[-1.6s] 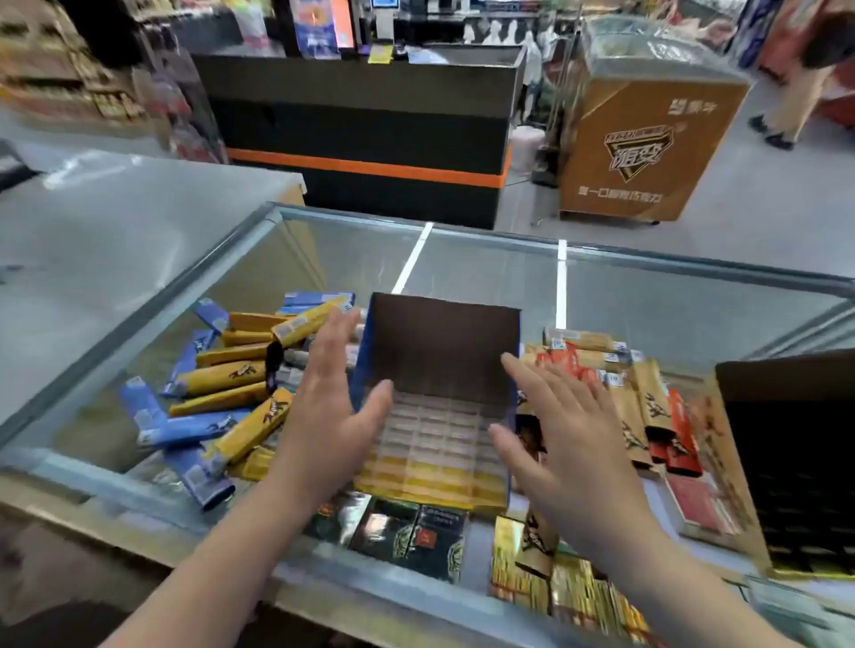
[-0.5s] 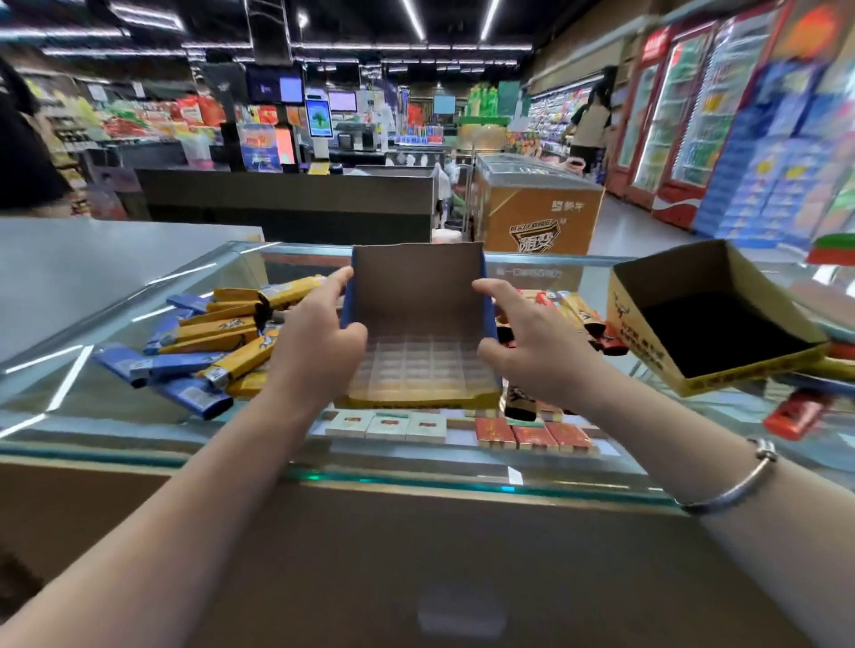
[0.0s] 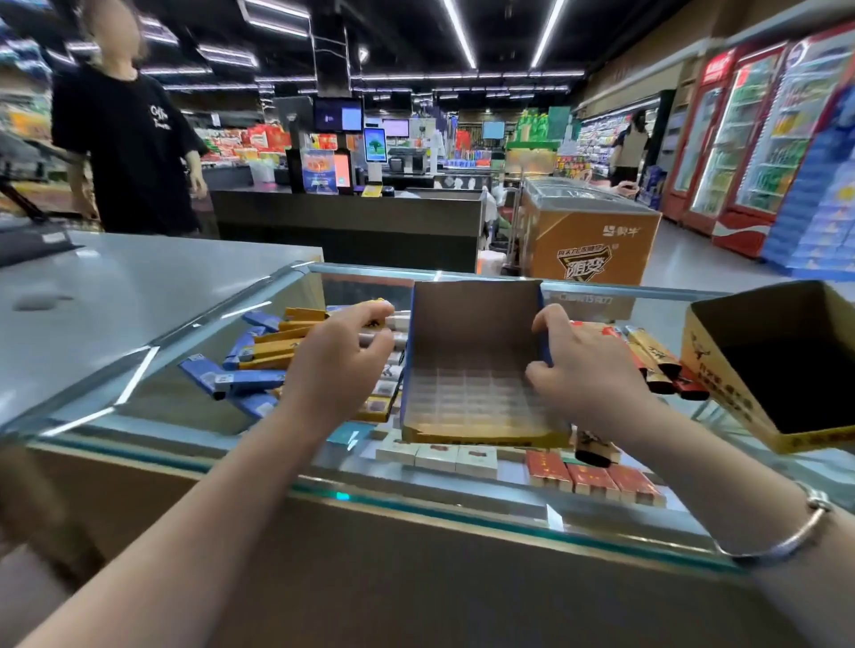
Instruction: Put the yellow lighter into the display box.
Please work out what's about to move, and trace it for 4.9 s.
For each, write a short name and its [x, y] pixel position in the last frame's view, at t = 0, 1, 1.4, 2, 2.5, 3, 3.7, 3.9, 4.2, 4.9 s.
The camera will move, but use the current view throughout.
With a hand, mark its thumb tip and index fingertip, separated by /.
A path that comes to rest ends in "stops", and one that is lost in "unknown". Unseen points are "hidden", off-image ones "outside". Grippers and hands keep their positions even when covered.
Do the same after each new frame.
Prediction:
cardboard display box with blue sides: [478, 365] [478, 358] [478, 356] [465, 344] [465, 344] [465, 344] [468, 352] [468, 357] stops
yellow lighter: hidden [386, 373] [399, 347] [420, 283] [415, 272] [502, 247] [432, 298] [428, 300] [427, 306] [428, 309]
white lighter: hidden hidden hidden [440, 275] [424, 281] [408, 287] [382, 328] [382, 331] [382, 331] [375, 293]
yellow lighter: hidden hidden hidden hidden hidden [377, 253] [382, 282] [382, 284] [383, 284] [364, 286]
left hand: [387, 324]/[391, 296] [396, 393]/[413, 329] [393, 365]/[413, 296] [453, 266]/[439, 236] [442, 238]/[432, 243] [428, 253]/[405, 231] [424, 307]/[415, 268] [424, 306]/[414, 267] [425, 306]/[416, 268] [383, 251]/[374, 238]
right hand: [532, 356]/[534, 327] [510, 339]/[527, 350] [510, 341]/[522, 352] [506, 312]/[506, 308] [416, 309]/[422, 282] [530, 257]/[528, 239] [438, 289]/[432, 280] [437, 285]/[422, 278] [440, 275]/[421, 275] [392, 290]/[396, 287]

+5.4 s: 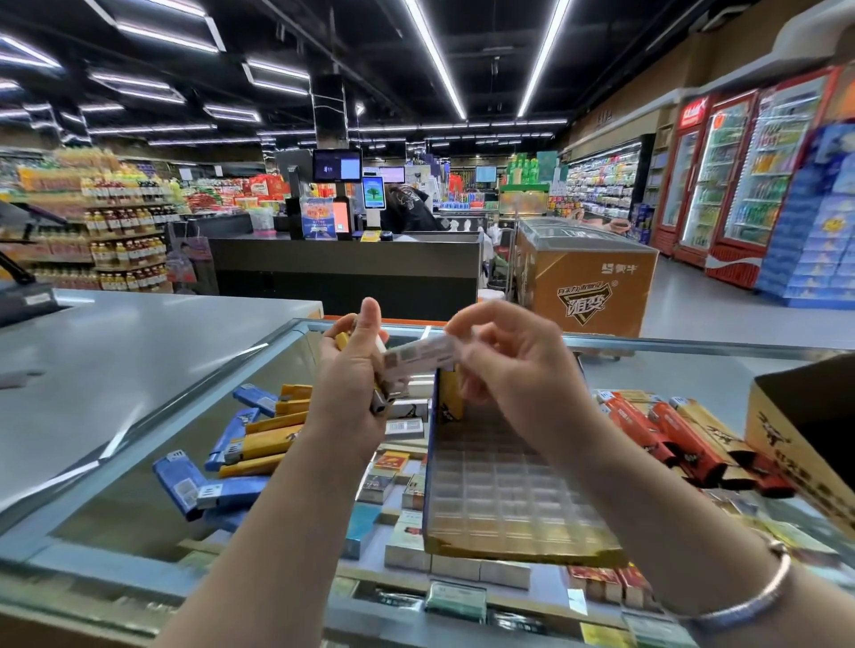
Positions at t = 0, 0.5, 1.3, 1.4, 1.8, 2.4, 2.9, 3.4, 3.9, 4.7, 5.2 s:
white lighter: [422, 355] [498, 342] [479, 396] [479, 397] [478, 395] [478, 396] [479, 398] [479, 398] hidden hidden hidden
white lighter: hidden hidden hidden hidden hidden [423, 356] [448, 350] [512, 352] [483, 397] stops
yellow lighter: [358, 367] [414, 376] [417, 377] [416, 377] [411, 367] [396, 374] [402, 406] [417, 380] [410, 393] [397, 413] [435, 344]
left hand: [374, 305]/[371, 317] [456, 402]/[443, 355] [455, 398]/[447, 355] [453, 397]/[447, 356] [446, 361]/[440, 346] [405, 318]/[401, 303] [430, 317]/[436, 342] [455, 389]/[449, 360] [456, 395]/[467, 386] [422, 354]/[404, 330] [401, 306]/[419, 319]
right hand: [453, 343]/[445, 340] [518, 315]/[517, 315] [481, 376]/[468, 356] [488, 371]/[469, 349] [479, 385]/[466, 327] [437, 393]/[436, 359] [459, 371]/[450, 343] [512, 322]/[506, 303] [491, 368]/[473, 347] [491, 371]/[474, 323] [454, 368]/[459, 349]

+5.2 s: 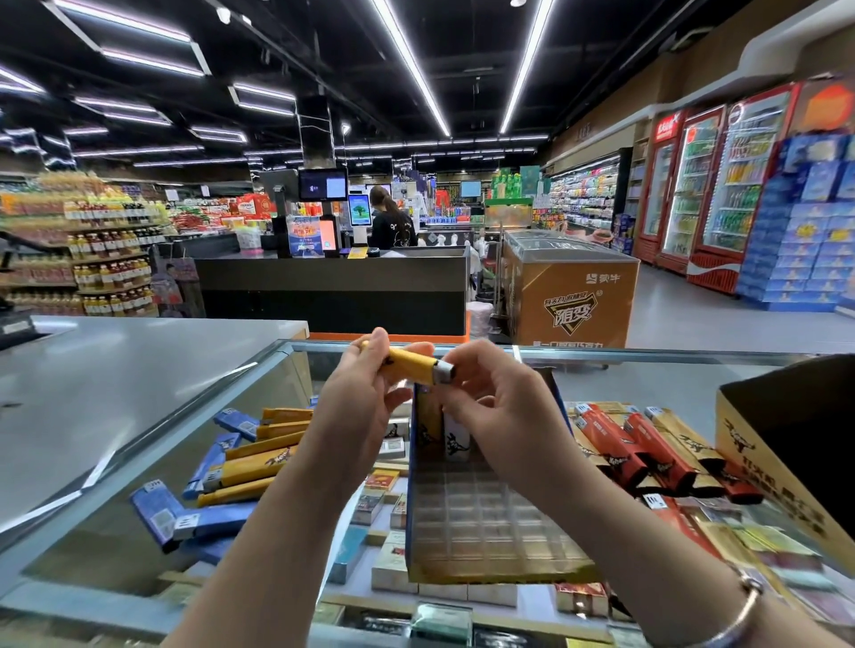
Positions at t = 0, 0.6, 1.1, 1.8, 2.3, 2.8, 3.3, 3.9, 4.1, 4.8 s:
yellow lighter: [412, 365] [465, 364] [430, 416] stops
blue lighter: hidden hidden hidden hidden hidden hidden hidden [329, 405] [340, 419] [404, 376]
yellow lighter: hidden hidden hidden hidden hidden hidden hidden [319, 392] [328, 349] [354, 341]
left hand: [377, 329]/[396, 340] [432, 432]/[424, 376] [431, 449]/[443, 384] [393, 402]/[384, 358] [318, 511]/[277, 430] [355, 487]/[315, 420] [359, 480]/[325, 429] [357, 421]/[342, 398] [369, 364]/[357, 362] [389, 318]/[410, 342]
right hand: [428, 388]/[433, 369] [482, 343]/[470, 312] [437, 399]/[415, 379] [455, 405]/[430, 353] [489, 388]/[461, 370] [484, 390]/[461, 366] [483, 389]/[460, 365] [479, 385]/[458, 362] [477, 384]/[455, 360] [416, 431]/[391, 398]

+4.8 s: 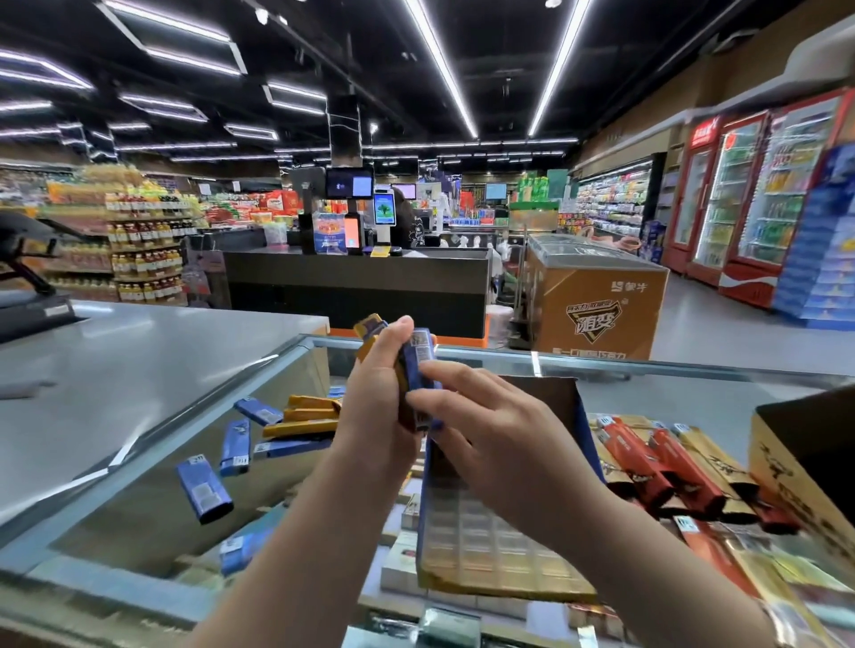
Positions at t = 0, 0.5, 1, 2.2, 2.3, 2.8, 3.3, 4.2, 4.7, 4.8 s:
blue lighter: [423, 378] [545, 332] [505, 413] [503, 421] stops
yellow lighter: hidden [396, 393] [406, 412] [407, 412] [408, 412] [412, 391] [406, 377] [461, 424] [451, 434] [452, 435]
blue lighter: hidden [404, 362] hidden hidden hidden [425, 373] [417, 360] [390, 417] stops
yellow lighter: [375, 341] [388, 332] [412, 351] [414, 352] [414, 352] [411, 328] [385, 318] [418, 379] stops
left hand: [411, 319]/[431, 344] [427, 347]/[416, 332] [445, 375]/[429, 348] [444, 376]/[434, 352] [445, 377]/[433, 356] [444, 332]/[440, 323] [422, 308]/[430, 328] [456, 405]/[434, 419] [439, 418]/[429, 417] [439, 417]/[429, 417]
right hand: [433, 435]/[409, 400] [558, 309]/[557, 280] [504, 394]/[487, 371] [513, 388]/[485, 367] [512, 388]/[485, 362] [496, 370]/[486, 365] [414, 426]/[440, 409] [473, 393]/[452, 369] [468, 401]/[445, 381] [464, 406]/[441, 384]

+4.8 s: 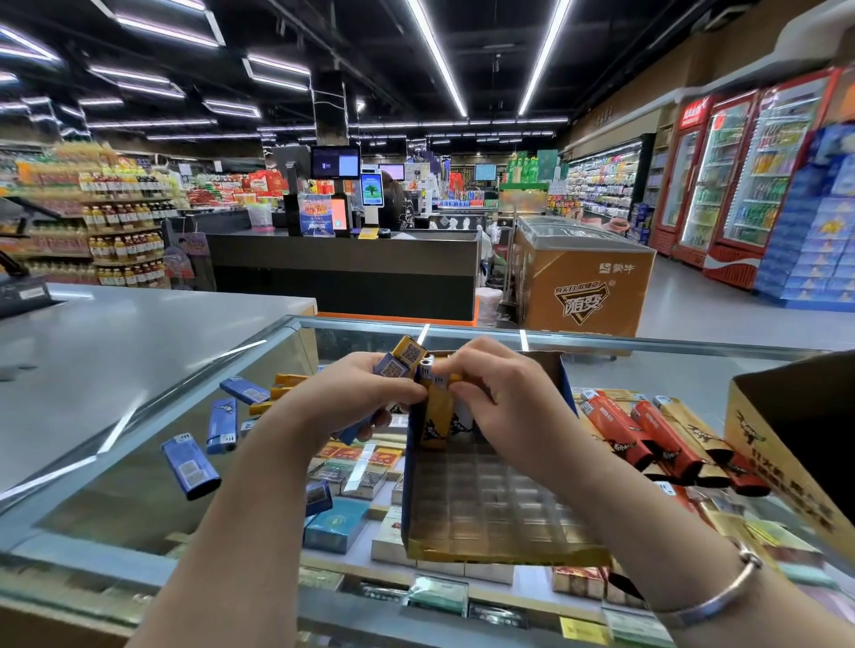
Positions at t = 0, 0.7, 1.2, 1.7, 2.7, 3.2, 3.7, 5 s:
blue lighter: [373, 394] [383, 341] [472, 295] [495, 348] [493, 397] stops
yellow lighter: [405, 357] [363, 292] [347, 297] [402, 316] [413, 354] [418, 355] [422, 322] [439, 405]
left hand: [426, 391]/[416, 392] [365, 276]/[395, 294] [381, 280]/[389, 306] [459, 334]/[441, 324] [448, 396]/[437, 376] [446, 400]/[450, 361] [417, 297]/[463, 297] [431, 449]/[442, 350]
right hand: [450, 380]/[428, 358] [425, 368]/[426, 352] [505, 314]/[510, 296] [519, 328]/[516, 326] [492, 377]/[477, 360] [495, 372]/[485, 358] [439, 371]/[438, 325] [450, 379]/[434, 358]

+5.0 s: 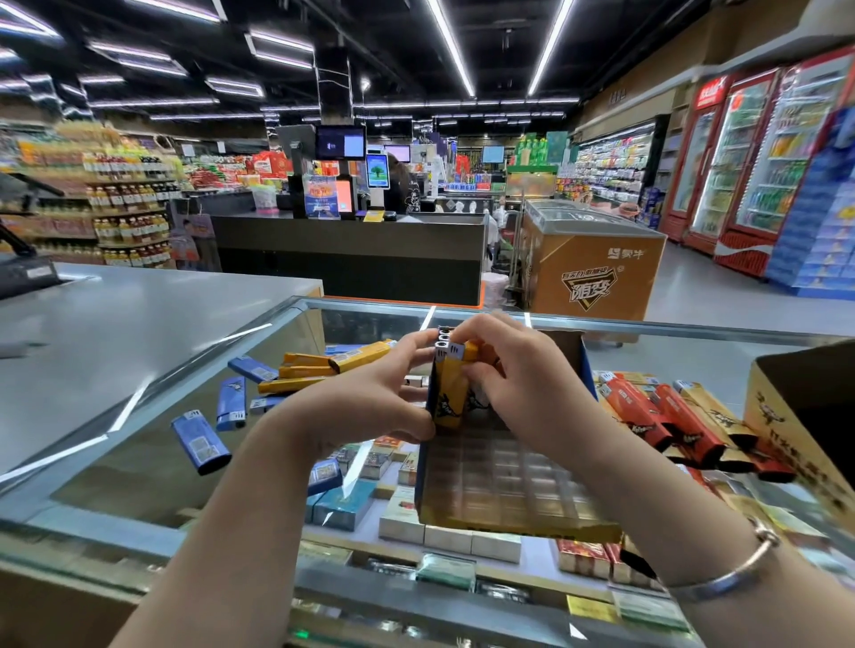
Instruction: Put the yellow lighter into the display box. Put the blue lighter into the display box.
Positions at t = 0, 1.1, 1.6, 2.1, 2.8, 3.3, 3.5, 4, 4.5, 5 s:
bunch of blue lighters: hidden [209, 422] [222, 403] [232, 388] [244, 377] [283, 348] [318, 376] [321, 383] [389, 301] [430, 309]
left hand: [442, 429]/[453, 330] [339, 481]/[338, 397] [247, 406]/[224, 409] [221, 396]/[222, 370] [248, 388]/[230, 385] [300, 374]/[304, 325] [333, 410]/[331, 373] [332, 403]/[314, 383] [418, 260]/[413, 268] [450, 265]/[454, 280]
right hand: [461, 358]/[445, 337] [486, 369]/[469, 318] [500, 366]/[486, 318] [497, 363]/[485, 317] [495, 362]/[482, 317] [496, 363]/[483, 318] [496, 361]/[484, 316] [496, 360]/[484, 314] [490, 319]/[494, 284] [447, 334]/[465, 324]

